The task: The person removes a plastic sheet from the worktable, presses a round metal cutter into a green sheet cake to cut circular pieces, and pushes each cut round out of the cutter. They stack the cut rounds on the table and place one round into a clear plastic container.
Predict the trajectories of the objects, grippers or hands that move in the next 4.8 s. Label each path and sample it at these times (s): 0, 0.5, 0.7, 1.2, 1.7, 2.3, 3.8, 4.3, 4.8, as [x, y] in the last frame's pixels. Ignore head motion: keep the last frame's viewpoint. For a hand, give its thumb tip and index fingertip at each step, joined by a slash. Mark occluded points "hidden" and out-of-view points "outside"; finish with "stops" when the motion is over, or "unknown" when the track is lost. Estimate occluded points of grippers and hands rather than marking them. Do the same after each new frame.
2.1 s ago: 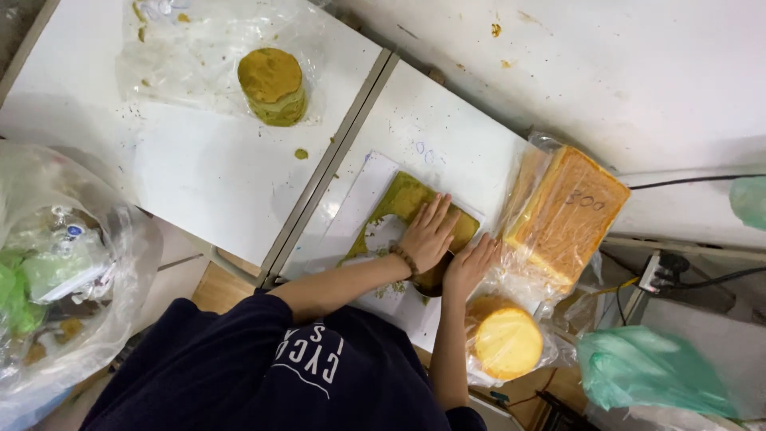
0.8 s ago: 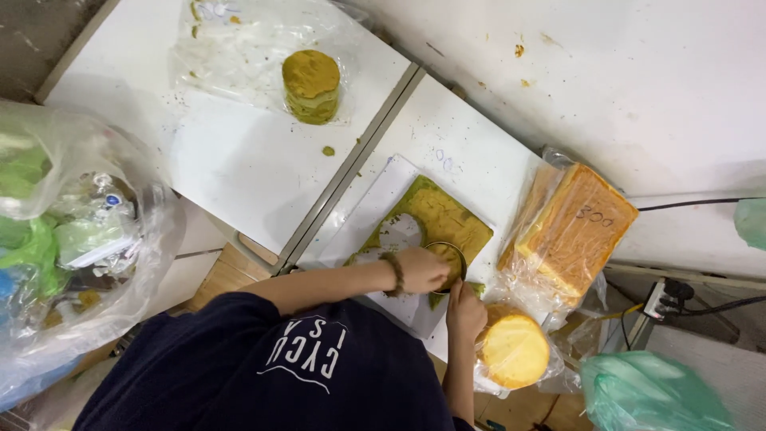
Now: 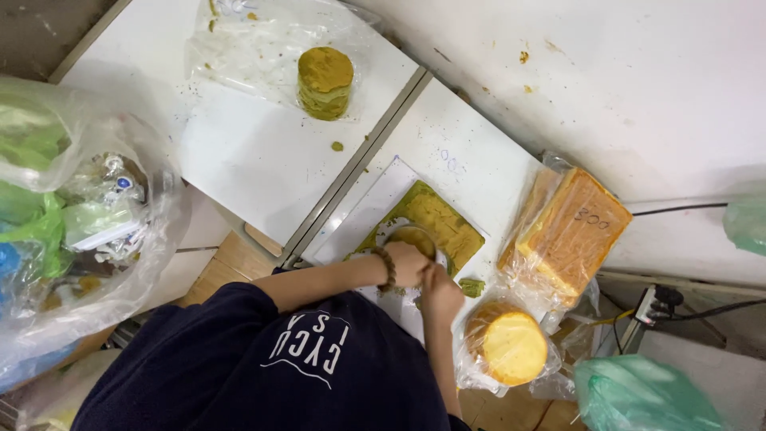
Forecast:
round metal cutter: [410, 249] [402, 244] [436, 234] [432, 212] [429, 208] [433, 210] [434, 199] [439, 200] [439, 206]
green cake round: [410, 247] [397, 241] [385, 233] [397, 241] [358, 188] [388, 179] stops
left hand: [424, 274]/[414, 276] [408, 270]/[398, 270] [424, 250]/[422, 250] [397, 245]/[394, 215] [355, 186]/[344, 167] [400, 168]/[394, 152] [399, 200]/[384, 192] [400, 235]/[397, 228] [412, 227]/[402, 226]
right hand: [431, 265]/[434, 276] [420, 257]/[426, 268] [451, 249]/[454, 260] [450, 223]/[450, 233] [443, 223]/[438, 242] [449, 221]/[438, 241] [453, 221]/[448, 233] [457, 205]/[458, 205] [462, 214]/[460, 213]

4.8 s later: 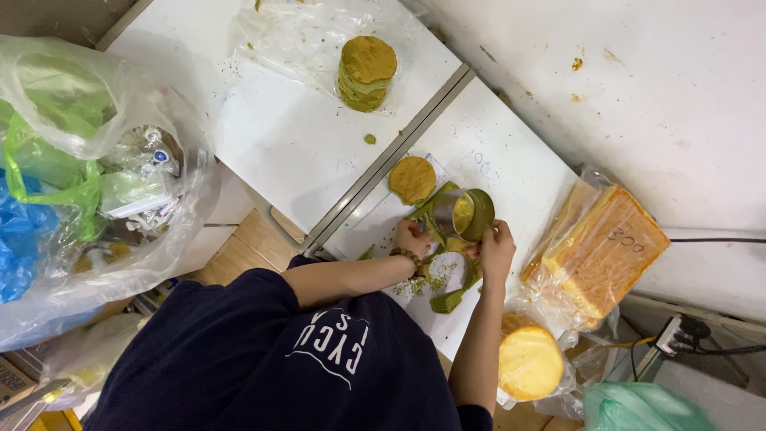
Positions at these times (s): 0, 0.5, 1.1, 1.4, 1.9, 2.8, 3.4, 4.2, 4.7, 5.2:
round metal cutter: [464, 214] [488, 233] [455, 221] [459, 216] [460, 217] [452, 230] [452, 229] [449, 215] [511, 219] [430, 180]
green cake round: hidden hidden hidden hidden hidden hidden hidden [450, 218] [501, 215] [431, 182]
left hand: [432, 231]/[421, 228] [432, 228]/[425, 234] [420, 242]/[419, 228] [423, 233]/[428, 229] [424, 232]/[430, 229] [472, 192]/[471, 173] [473, 194]/[472, 175] [368, 194]/[369, 178] [388, 286]/[405, 257] [416, 167]/[415, 161]
right hand: [488, 226]/[485, 223] [509, 248]/[507, 245] [473, 234]/[478, 222] [474, 232]/[494, 211] [476, 230]/[495, 209] [483, 205]/[497, 198] [482, 204]/[486, 195] [428, 235]/[476, 192] [526, 233]/[528, 216] [408, 195]/[464, 157]

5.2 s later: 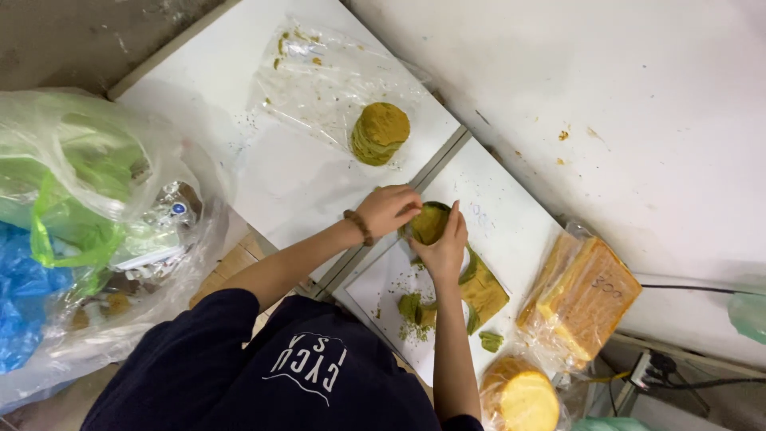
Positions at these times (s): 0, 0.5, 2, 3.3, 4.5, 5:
round metal cutter: [431, 225] [433, 225] [538, 403] [566, 392] [518, 314] [511, 314]
green cake round: [430, 225] [431, 233] [444, 254] stops
left hand: [419, 214]/[418, 208] [432, 238]/[432, 233] [456, 357]/[461, 345] [456, 306]/[447, 299] [464, 314]/[461, 310] [464, 315]/[462, 310]
right hand: [409, 239]/[463, 205] [405, 242]/[469, 212] [529, 409]/outside [553, 402]/[591, 399] [492, 325]/[544, 306] [524, 286]/[536, 266]

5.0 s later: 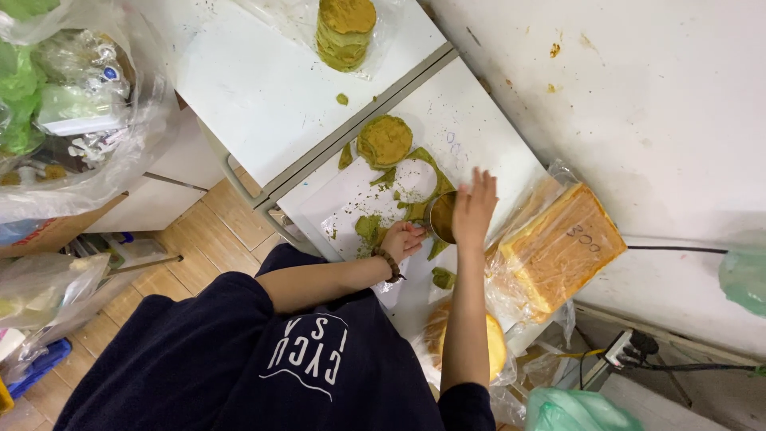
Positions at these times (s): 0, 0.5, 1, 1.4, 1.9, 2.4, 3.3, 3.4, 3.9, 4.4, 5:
round metal cutter: [446, 218] [447, 222] [436, 242] [437, 243] [446, 224] [476, 225] [436, 235] [435, 238] [508, 241] [449, 213] [452, 228]
green cake round: hidden hidden hidden hidden [445, 225] [455, 224] [436, 243] [436, 242] [409, 220] [401, 225] [401, 290]
left hand: [412, 236]/[411, 230] [421, 203]/[419, 203] [436, 230]/[429, 210] [434, 235]/[427, 215] [383, 235]/[378, 224] [394, 245]/[397, 227] [398, 213]/[431, 209] [402, 213]/[434, 211] [379, 190]/[417, 200] [366, 189]/[407, 202] [393, 286]/[394, 261]
right hand: [462, 186]/[481, 169] [448, 187]/[467, 172] [443, 205]/[464, 187] [444, 202]/[465, 186] [421, 245]/[468, 202] [465, 240]/[493, 213] [403, 243]/[478, 234] [404, 243]/[478, 234] [488, 247]/[544, 236] [448, 222]/[468, 208] [432, 311]/[427, 298]

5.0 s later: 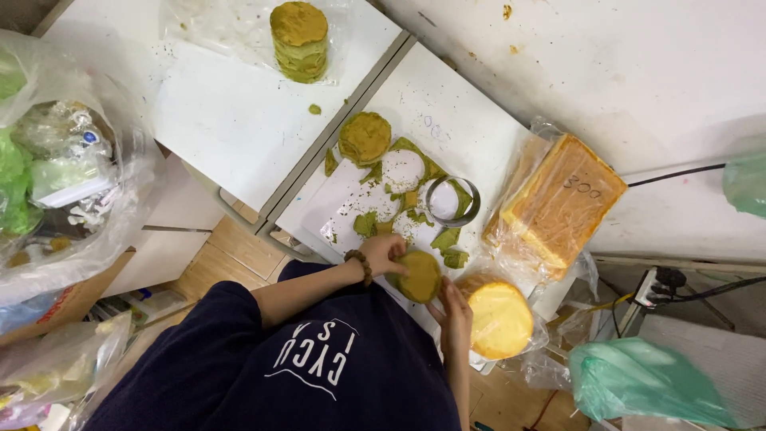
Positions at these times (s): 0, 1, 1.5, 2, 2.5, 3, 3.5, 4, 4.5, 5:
light green plastic bag: [746, 184] [746, 184] [746, 184] [746, 184] outside outside outside outside stops
clear plastic sheet: hidden hidden hidden hidden hidden hidden hidden outside outside [698, 258]
left hand: [408, 272]/[404, 248] [399, 265]/[388, 254] [397, 262]/[389, 243] [399, 222]/[394, 215] [551, 228]/[581, 194] outside outside outside [756, 368]/[763, 359] [613, 277]/[624, 275]
right hand: [450, 287]/[444, 277] [427, 280]/[435, 266] [428, 279]/[433, 266] [608, 262]/[608, 257] outside outside outside [758, 313]/outside outside [746, 396]/[741, 388]

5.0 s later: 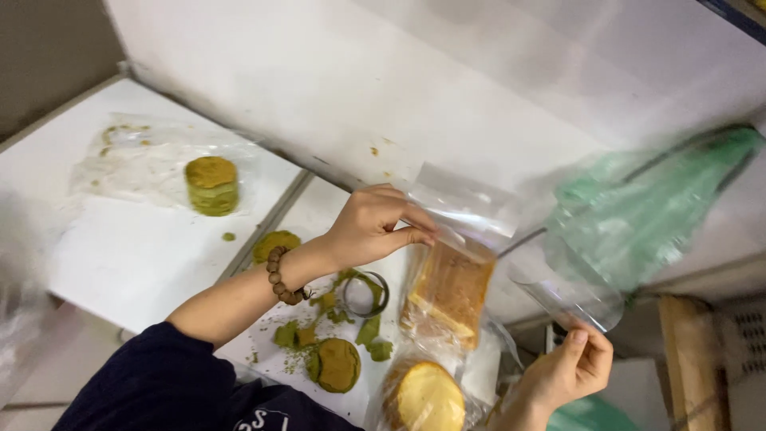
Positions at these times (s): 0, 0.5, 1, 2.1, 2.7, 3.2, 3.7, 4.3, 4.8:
light green plastic bag: [634, 215] [634, 215] [634, 215] [634, 215] [634, 215] [634, 215] [634, 215] [661, 246] [671, 215]
clear plastic sheet: [461, 212] [425, 242] [427, 258] [457, 290] [461, 297] [440, 309] [592, 198] hidden hidden
clear plastic sheet: [569, 285] [435, 311] [461, 339] hidden hidden hidden hidden hidden hidden
round clear plastic container: [726, 342] [726, 342] [726, 342] [726, 342] [726, 342] [726, 342] [726, 342] [726, 342] [697, 342]
left hand: [432, 239]/[435, 233] [390, 236]/[409, 247] [381, 233]/[400, 244] [401, 270]/[398, 253] [418, 284]/[416, 244] [424, 314]/[418, 261] [583, 222]/[574, 162] [608, 254]/[639, 227] [512, 240]/[533, 222]
right hand: [570, 330]/[569, 328] [425, 334]/[427, 328] [467, 342]/[468, 336] [510, 351]/[510, 345] [525, 367]/[529, 359] [460, 390]/[445, 338] [495, 351]/[514, 337] [664, 387]/[694, 382] [665, 369]/[671, 368]

